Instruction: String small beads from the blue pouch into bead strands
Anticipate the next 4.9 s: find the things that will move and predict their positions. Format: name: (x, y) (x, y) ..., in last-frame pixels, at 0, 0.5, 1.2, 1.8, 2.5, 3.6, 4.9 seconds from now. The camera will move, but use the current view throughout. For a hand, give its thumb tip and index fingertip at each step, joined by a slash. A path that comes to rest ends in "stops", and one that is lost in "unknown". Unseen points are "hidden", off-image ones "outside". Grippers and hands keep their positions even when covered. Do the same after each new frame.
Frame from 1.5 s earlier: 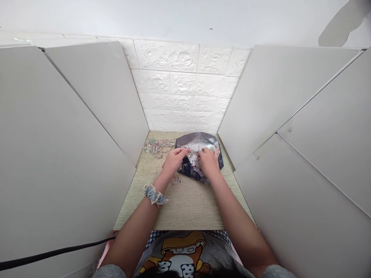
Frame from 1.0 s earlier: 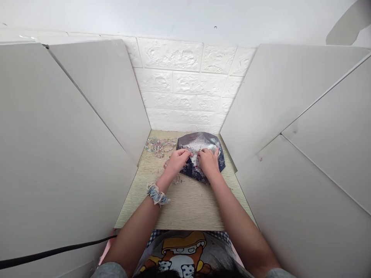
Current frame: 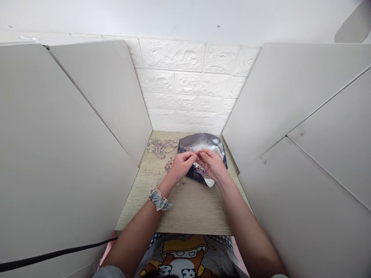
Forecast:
thin thread strung with small beads: (169, 166) (169, 166) (169, 165) (177, 181) (172, 171) (173, 180) (173, 179)
left hand: (197, 156)/(197, 163) (197, 156)/(199, 162) (196, 154)/(198, 161) (195, 155)/(198, 159) (173, 150)/(175, 153) (193, 152)/(192, 163) (191, 152)/(190, 161)
right hand: (201, 153)/(200, 153) (199, 154)/(196, 154) (197, 156)/(193, 157) (215, 146)/(212, 147) (225, 145)/(221, 146) (194, 157)/(189, 158) (195, 161)/(194, 155)

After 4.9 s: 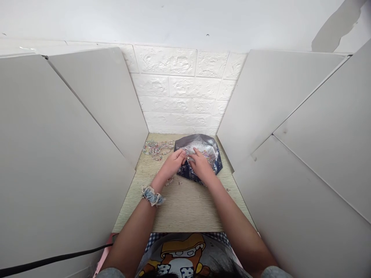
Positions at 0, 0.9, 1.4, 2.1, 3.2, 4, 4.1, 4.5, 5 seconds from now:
right hand: (192, 161)/(190, 156) (185, 158)/(180, 160) (206, 155)/(199, 152) (199, 159)/(196, 160) (192, 154)/(191, 155) (190, 156)/(191, 155) stops

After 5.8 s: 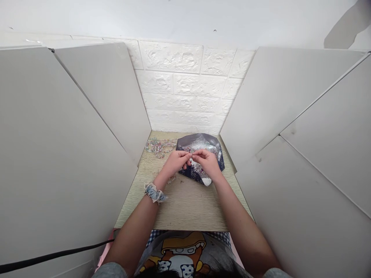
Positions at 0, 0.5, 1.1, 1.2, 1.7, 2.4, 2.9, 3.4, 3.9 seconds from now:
thin thread strung with small beads: (172, 178) (171, 178) (170, 174) (170, 174) (171, 168) (169, 165) (175, 179) stops
left hand: (193, 155)/(192, 163) (193, 156)/(193, 161) (168, 149)/(167, 161) (167, 151)/(166, 160) (172, 148)/(175, 153) (199, 155)/(200, 159) (188, 150)/(190, 150) (192, 155)/(193, 151) (192, 153)/(191, 152)
right hand: (193, 157)/(193, 156) (212, 147)/(212, 147) (227, 145)/(228, 147) (228, 145)/(228, 147) (221, 144)/(221, 145) (199, 154)/(196, 156) (201, 163)/(198, 166) (198, 160)/(196, 162) (196, 154)/(195, 153)

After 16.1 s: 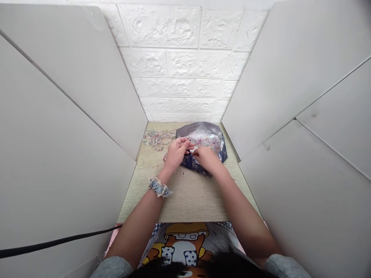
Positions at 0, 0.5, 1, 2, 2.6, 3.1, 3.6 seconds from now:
left hand: (191, 141)/(191, 144) (191, 141)/(191, 148) (187, 141)/(184, 150) (192, 142)/(191, 153) (193, 143)/(194, 152) stops
right hand: (194, 155)/(193, 158) (197, 157)/(194, 159) (196, 153)/(195, 155) (195, 143)/(194, 144) (192, 146)/(192, 146) (196, 146)/(194, 147) (196, 146)/(194, 148)

